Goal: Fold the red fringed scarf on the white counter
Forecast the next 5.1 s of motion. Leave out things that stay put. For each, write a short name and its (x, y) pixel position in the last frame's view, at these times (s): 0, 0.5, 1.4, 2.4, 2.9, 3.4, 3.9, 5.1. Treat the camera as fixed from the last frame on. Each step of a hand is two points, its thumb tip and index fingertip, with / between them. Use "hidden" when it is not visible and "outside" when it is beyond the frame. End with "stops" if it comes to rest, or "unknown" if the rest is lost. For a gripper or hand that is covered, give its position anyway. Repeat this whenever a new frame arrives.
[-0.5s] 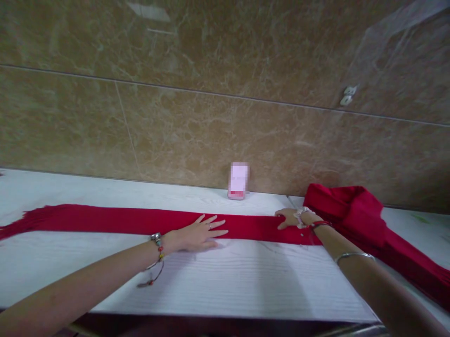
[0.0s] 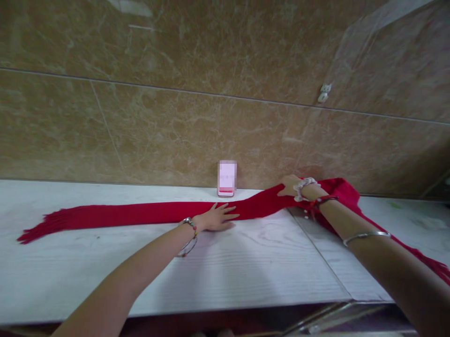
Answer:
red fringed scarf: (167, 218) (174, 211) (177, 210) (163, 213) (160, 212) (198, 209) (215, 209) (208, 211)
left hand: (234, 227)/(240, 217) (211, 211)/(216, 207) (214, 222)/(215, 210) (116, 216)/(118, 208) (116, 191)/(119, 187) (216, 237)/(218, 234) (206, 230)/(207, 229) (224, 243)/(225, 244)

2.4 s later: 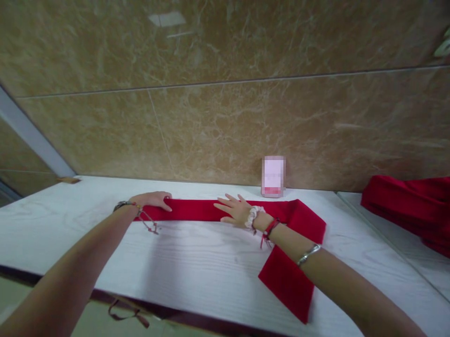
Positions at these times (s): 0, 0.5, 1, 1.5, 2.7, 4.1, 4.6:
red fringed scarf: (207, 210) (207, 210) (248, 211) (266, 212) (259, 213) (266, 216) (270, 219)
left hand: (171, 211)/(172, 204) (173, 189)/(174, 185) (273, 245)/(273, 242) (260, 236)/(259, 235) (280, 253)/(281, 254) (286, 263)/(281, 249) (283, 247)/(280, 256)
right hand: (221, 221)/(215, 207) (218, 218)/(215, 208) (297, 252)/(283, 246) (295, 245)/(291, 246) (309, 251)/(298, 253) (314, 291)/(301, 284) (312, 244)/(295, 242)

